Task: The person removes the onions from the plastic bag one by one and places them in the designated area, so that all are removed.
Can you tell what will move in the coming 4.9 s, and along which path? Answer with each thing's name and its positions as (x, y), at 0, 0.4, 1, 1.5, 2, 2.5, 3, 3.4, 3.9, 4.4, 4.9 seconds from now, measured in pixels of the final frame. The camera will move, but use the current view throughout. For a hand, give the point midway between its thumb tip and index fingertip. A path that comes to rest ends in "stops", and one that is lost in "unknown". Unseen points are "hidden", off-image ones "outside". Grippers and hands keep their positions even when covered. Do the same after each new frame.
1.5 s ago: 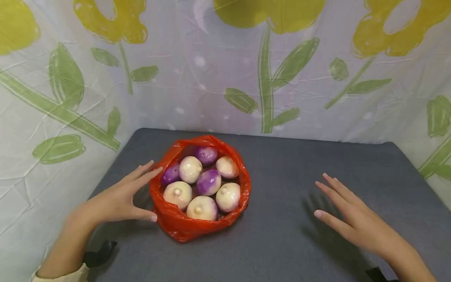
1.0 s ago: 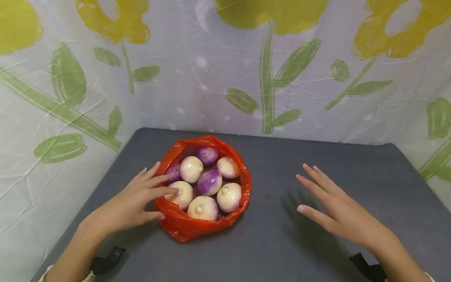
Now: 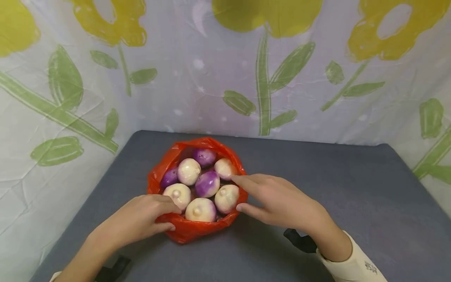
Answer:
white and purple onion: (227, 199) (227, 199) (225, 201) (224, 201) (223, 202) (222, 201) (222, 202) (221, 200) (219, 200) (219, 197) (235, 179)
right hand: (230, 194) (224, 200) (220, 203) (221, 206) (219, 203) (218, 201) (218, 206) (217, 205) (214, 204) (215, 201) (230, 183)

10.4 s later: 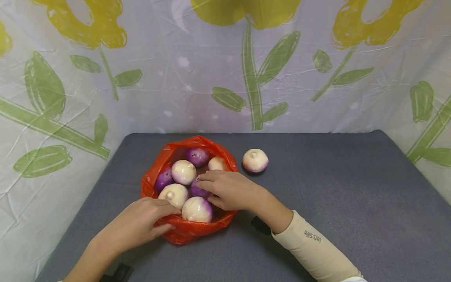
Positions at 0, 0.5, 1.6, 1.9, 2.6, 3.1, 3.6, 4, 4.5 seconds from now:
white and purple onion: (204, 187) (206, 189) (211, 195) (211, 195) (212, 195) (212, 192) (211, 190) (211, 189) (212, 185)
right hand: (199, 191) (201, 192) (205, 200) (206, 199) (209, 197) (206, 195) (206, 195) (206, 193) (207, 189)

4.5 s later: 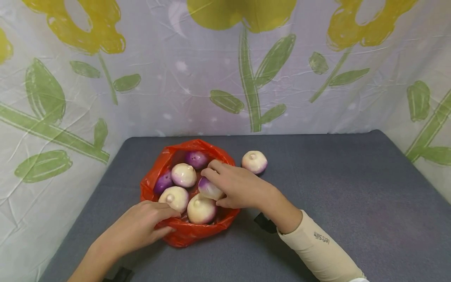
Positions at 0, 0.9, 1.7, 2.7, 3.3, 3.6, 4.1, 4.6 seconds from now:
white and purple onion: (211, 186) (222, 166) (251, 143) (268, 147) (277, 159) (282, 166) stops
right hand: (207, 190) (218, 167) (246, 145) (261, 146) (270, 154) (272, 162) stops

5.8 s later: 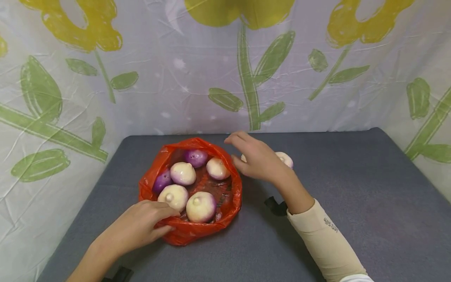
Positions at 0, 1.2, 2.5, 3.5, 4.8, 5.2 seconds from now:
white and purple onion: (218, 168) (216, 167) (217, 186) (214, 193) (217, 185) (228, 172)
right hand: (225, 151) (210, 178) (210, 188) (210, 197) (213, 190) (224, 178)

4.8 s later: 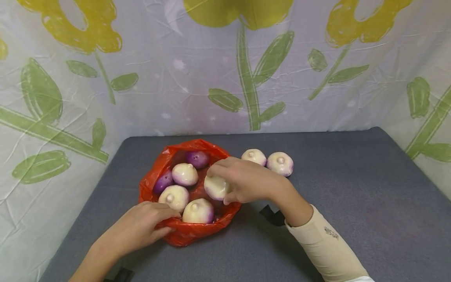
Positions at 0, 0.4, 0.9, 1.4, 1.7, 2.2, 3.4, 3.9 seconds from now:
white and purple onion: (217, 186) (228, 172) (245, 157) (260, 151) (274, 147) (288, 146) (304, 155) (306, 158)
right hand: (214, 191) (224, 179) (237, 162) (250, 154) (263, 151) (276, 148) (291, 155) (293, 157)

